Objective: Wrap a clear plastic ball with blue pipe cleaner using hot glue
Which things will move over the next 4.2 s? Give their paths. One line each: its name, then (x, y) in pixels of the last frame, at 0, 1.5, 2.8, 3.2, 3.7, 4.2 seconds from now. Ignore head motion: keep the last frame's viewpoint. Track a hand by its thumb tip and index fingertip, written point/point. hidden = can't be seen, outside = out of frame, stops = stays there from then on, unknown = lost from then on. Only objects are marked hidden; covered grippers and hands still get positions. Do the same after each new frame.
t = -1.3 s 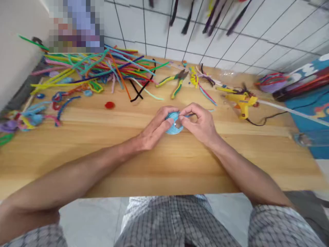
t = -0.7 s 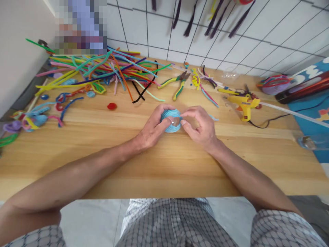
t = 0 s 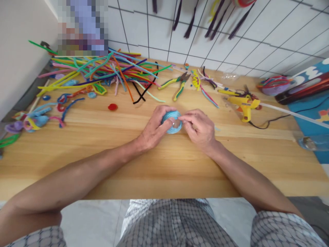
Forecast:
left hand: (173, 119)/(176, 112) (172, 118)/(172, 110) (173, 122)/(175, 110) (173, 121)/(176, 110) (179, 129)/(179, 110) (176, 128)/(180, 111)
right hand: (184, 120)/(176, 120) (182, 121)/(177, 122) (177, 125)/(179, 121) (176, 125)/(180, 122) (177, 125)/(179, 120) (184, 122)/(176, 120)

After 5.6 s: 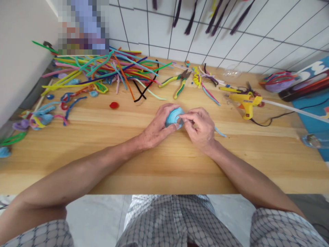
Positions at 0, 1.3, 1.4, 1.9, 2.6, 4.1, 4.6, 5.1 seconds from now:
clear ball wrapped in blue pipe cleaner: (175, 118) (174, 119) (174, 119) (178, 120) (164, 109) (196, 67) (192, 81) (189, 112)
yellow hot glue gun: (247, 103) (247, 103) (247, 103) (247, 103) (247, 103) (306, 45) (260, 65) (246, 76)
left hand: (179, 127)/(182, 108) (178, 125)/(182, 109) (177, 125)/(183, 108) (181, 124)/(185, 110) (168, 113)/(165, 98) (192, 60)/(189, 43) (194, 77)/(193, 66) (192, 117)/(196, 105)
right hand: (186, 119)/(179, 118) (187, 119)/(178, 119) (186, 119)/(178, 119) (188, 120)/(183, 115) (178, 132)/(171, 133) (264, 63)/(269, 75) (237, 73)/(251, 87) (226, 88)/(237, 93)

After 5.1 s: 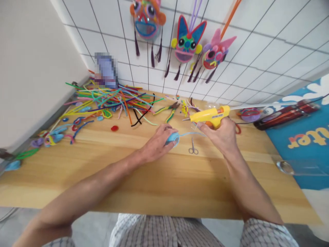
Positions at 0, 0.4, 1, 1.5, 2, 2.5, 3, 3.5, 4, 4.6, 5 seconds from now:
clear ball wrapped in blue pipe cleaner: (173, 139) (167, 142) (166, 140) (167, 140) stops
yellow hot glue gun: (212, 116) (196, 136) (194, 137) (194, 138) (195, 139) (198, 139) (199, 139) (198, 139) (200, 140) stops
left hand: (175, 143)/(179, 133) (169, 146)/(170, 135) (168, 142)/(172, 137) (169, 144)/(173, 136) (170, 145)/(174, 138) stops
right hand: (198, 123)/(207, 127) (189, 140)/(196, 146) (188, 142)/(194, 147) (189, 143)/(193, 147) (190, 144)/(193, 148) (192, 144)/(194, 144) (192, 145)/(194, 145) stops

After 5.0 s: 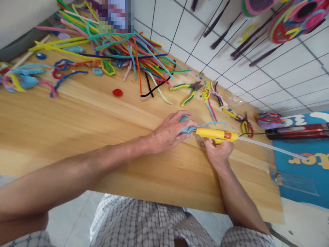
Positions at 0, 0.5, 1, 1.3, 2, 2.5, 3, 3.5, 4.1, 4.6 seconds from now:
yellow hot glue gun: (218, 136) (218, 136) (218, 136) (217, 135) (237, 123) (245, 130) stops
left hand: (186, 134)/(196, 128) (186, 134)/(196, 127) (186, 134)/(196, 128) (187, 133)/(196, 124) (188, 133)/(189, 119) stops
right hand: (207, 138)/(208, 137) (208, 138)/(208, 138) (207, 138)/(208, 139) (207, 137)/(208, 142) (232, 128)/(234, 128) (215, 137)/(216, 131) (189, 123)/(193, 125) (188, 123)/(191, 125) (186, 131)/(191, 124) (185, 132)/(191, 125)

